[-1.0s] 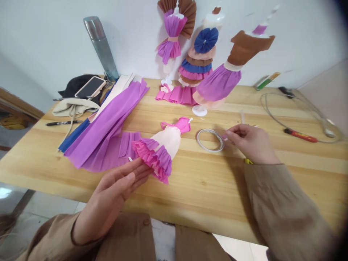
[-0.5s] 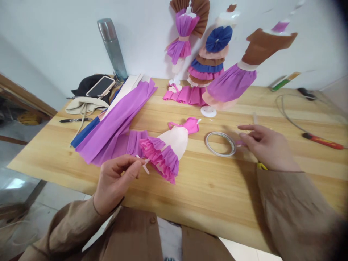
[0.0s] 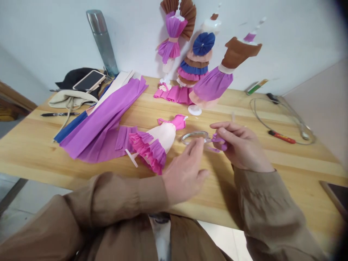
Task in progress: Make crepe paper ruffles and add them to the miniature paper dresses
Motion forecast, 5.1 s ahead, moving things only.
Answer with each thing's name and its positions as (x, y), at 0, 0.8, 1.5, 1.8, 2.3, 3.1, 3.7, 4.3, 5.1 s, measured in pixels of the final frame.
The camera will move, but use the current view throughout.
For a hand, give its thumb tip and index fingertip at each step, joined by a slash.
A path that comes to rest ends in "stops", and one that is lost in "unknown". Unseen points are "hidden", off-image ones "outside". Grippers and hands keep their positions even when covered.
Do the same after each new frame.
white tape roll: (195, 138) (202, 141) (199, 137) (197, 135) (194, 140) (197, 139) (194, 139) (210, 142) (219, 133)
long thin purple paper strip: (217, 141) (209, 151) (212, 162) (233, 172) (233, 171) (233, 169) hidden hidden hidden
left hand: (205, 169)/(207, 140) (206, 155)/(203, 157) (200, 151)/(204, 151) (197, 150)/(202, 150) (199, 155)/(204, 154) (200, 155)/(206, 157) (196, 153)/(202, 153) (201, 157)/(209, 157) (206, 156)/(205, 162)
right hand: (214, 130)/(211, 128) (209, 154)/(202, 144) (221, 173)/(222, 180) unknown

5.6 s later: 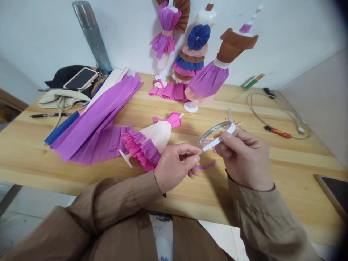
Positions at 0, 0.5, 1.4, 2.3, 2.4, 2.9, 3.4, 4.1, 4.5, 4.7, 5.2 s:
white tape roll: (216, 135) (217, 134) (198, 141) (200, 129) (198, 129) (195, 129) (196, 131) (195, 131) (192, 128) (192, 127) (202, 139)
scissors with yellow and red handles: (235, 156) (235, 156) (235, 156) (235, 156) (234, 154) (234, 150) (228, 153) (220, 153) (239, 140) (234, 140) (214, 154)
left hand: (201, 158)/(202, 155) (198, 155)/(197, 144) (191, 158)/(194, 152) (191, 152)/(191, 151) (191, 151)/(189, 151) (189, 148)/(184, 148) (190, 150)/(187, 148) (190, 151)/(190, 149) (188, 148)/(185, 145) (188, 147)/(185, 145) (194, 158)/(193, 153)
right hand: (220, 132)/(222, 145) (221, 129)/(229, 145) (208, 148)/(212, 141) (240, 143)/(241, 140) (237, 151)/(241, 145) (237, 159)/(236, 145) (228, 157)/(222, 142) (221, 155)/(212, 143) (239, 146)/(239, 135) (232, 148)/(232, 141) (208, 136)/(204, 118)

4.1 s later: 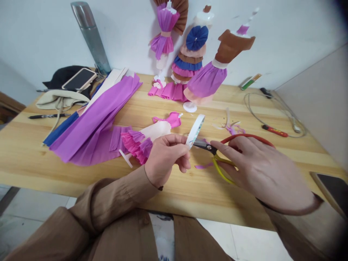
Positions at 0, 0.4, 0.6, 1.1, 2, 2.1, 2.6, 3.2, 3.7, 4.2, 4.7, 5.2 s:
mini mannequin in pink and cream ruffled dress: (151, 135) (151, 135) (151, 135) (151, 135) (151, 135) (151, 135) (151, 135) (153, 143) (153, 133) (158, 133) (153, 93) (147, 95)
white tape roll: (195, 130) (192, 127) (192, 127) (202, 138) (226, 155) (225, 159) (183, 155) (183, 150) (172, 142) stops
scissors with yellow and red handles: (220, 152) (238, 139) (233, 139) (215, 155) stops
left hand: (190, 150)/(190, 148) (189, 147)/(185, 144) (189, 146)/(186, 144) (194, 157)/(193, 153) (220, 153)/(195, 166) (220, 157)/(201, 167) (115, 147)/(119, 146) (126, 161)/(127, 161) (124, 166)/(129, 173) (131, 175)/(132, 180) (128, 168)/(134, 164) (110, 95)/(114, 85)
right hand: (221, 155)/(211, 142) (238, 145)/(238, 135) (231, 147)/(230, 140) (207, 135)/(204, 117) (238, 157)/(233, 164) unknown

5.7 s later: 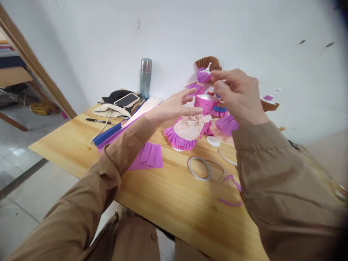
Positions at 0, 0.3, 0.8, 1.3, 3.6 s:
curled purple paper scrap: (232, 180) (232, 180) (232, 180) (235, 180) (241, 163)
left hand: (202, 110)/(205, 91) (173, 107)/(173, 108) (178, 153)/(177, 159) (189, 172)/(168, 182) (170, 167)/(163, 170)
right hand: (215, 84)/(211, 74) (235, 120)/(236, 120) (184, 184)/(186, 191) (234, 177)/(232, 178) (234, 163)/(231, 159)

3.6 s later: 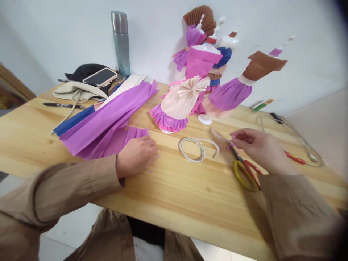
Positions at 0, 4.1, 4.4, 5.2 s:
left hand: (157, 153)/(150, 158) (97, 103)/(92, 106) (115, 90)/(110, 102) (147, 103)/(150, 101)

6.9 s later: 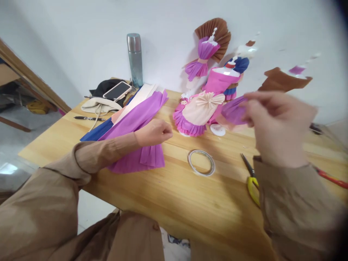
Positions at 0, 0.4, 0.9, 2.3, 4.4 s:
pleated purple crepe paper piece: (150, 157) (155, 162) (155, 161) (159, 169) (164, 166)
left hand: (167, 135)/(163, 141) (156, 154)/(160, 157) (144, 151)/(145, 143) (180, 154)/(178, 157) (167, 154)/(173, 150)
right hand: (245, 103)/(238, 99) (176, 167)/(169, 163) (170, 159)/(168, 147) (163, 186)/(156, 187) unknown

